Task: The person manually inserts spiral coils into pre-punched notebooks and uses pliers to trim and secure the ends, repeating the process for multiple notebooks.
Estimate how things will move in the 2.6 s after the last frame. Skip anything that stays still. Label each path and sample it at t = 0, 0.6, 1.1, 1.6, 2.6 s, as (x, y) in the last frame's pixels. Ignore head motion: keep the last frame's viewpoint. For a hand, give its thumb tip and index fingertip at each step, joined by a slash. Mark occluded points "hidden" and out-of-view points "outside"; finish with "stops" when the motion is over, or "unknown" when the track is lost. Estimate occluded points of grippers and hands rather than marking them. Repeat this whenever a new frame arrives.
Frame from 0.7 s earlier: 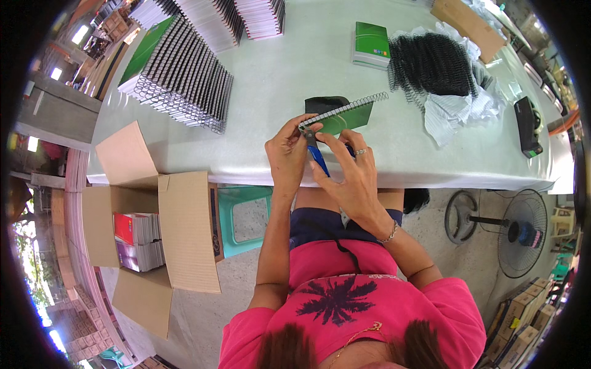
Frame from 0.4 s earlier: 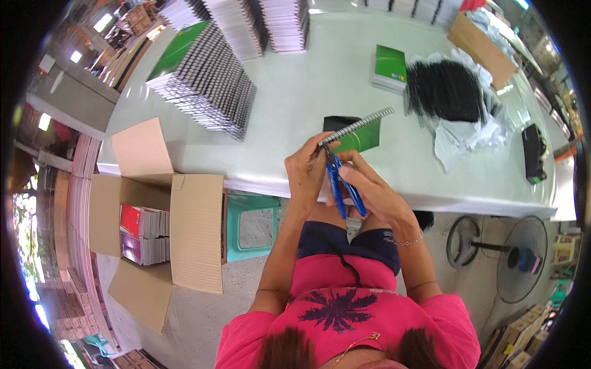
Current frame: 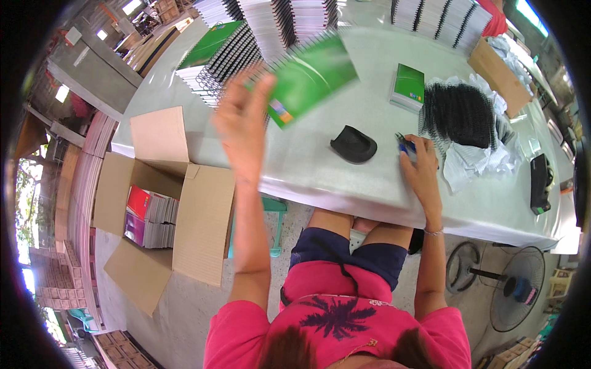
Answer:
green spiral-bound notebook: (305, 78) (209, 43) stops
green unbound notebook: (409, 84) (409, 84) (409, 84) (414, 83) (360, 158)
black curved plastic holder: (354, 145) (354, 145) (354, 145) (376, 127) (373, 127)
left hand: (266, 80)/(256, 73) (181, 54)/(179, 63) (177, 61)/(165, 68) (371, 136)/(368, 122) (364, 171)/(359, 154)
right hand: (404, 155)/(408, 138) (402, 145)/(410, 129) (397, 107)/(399, 90) (419, 99)/(416, 88) (498, 136)/(509, 138)

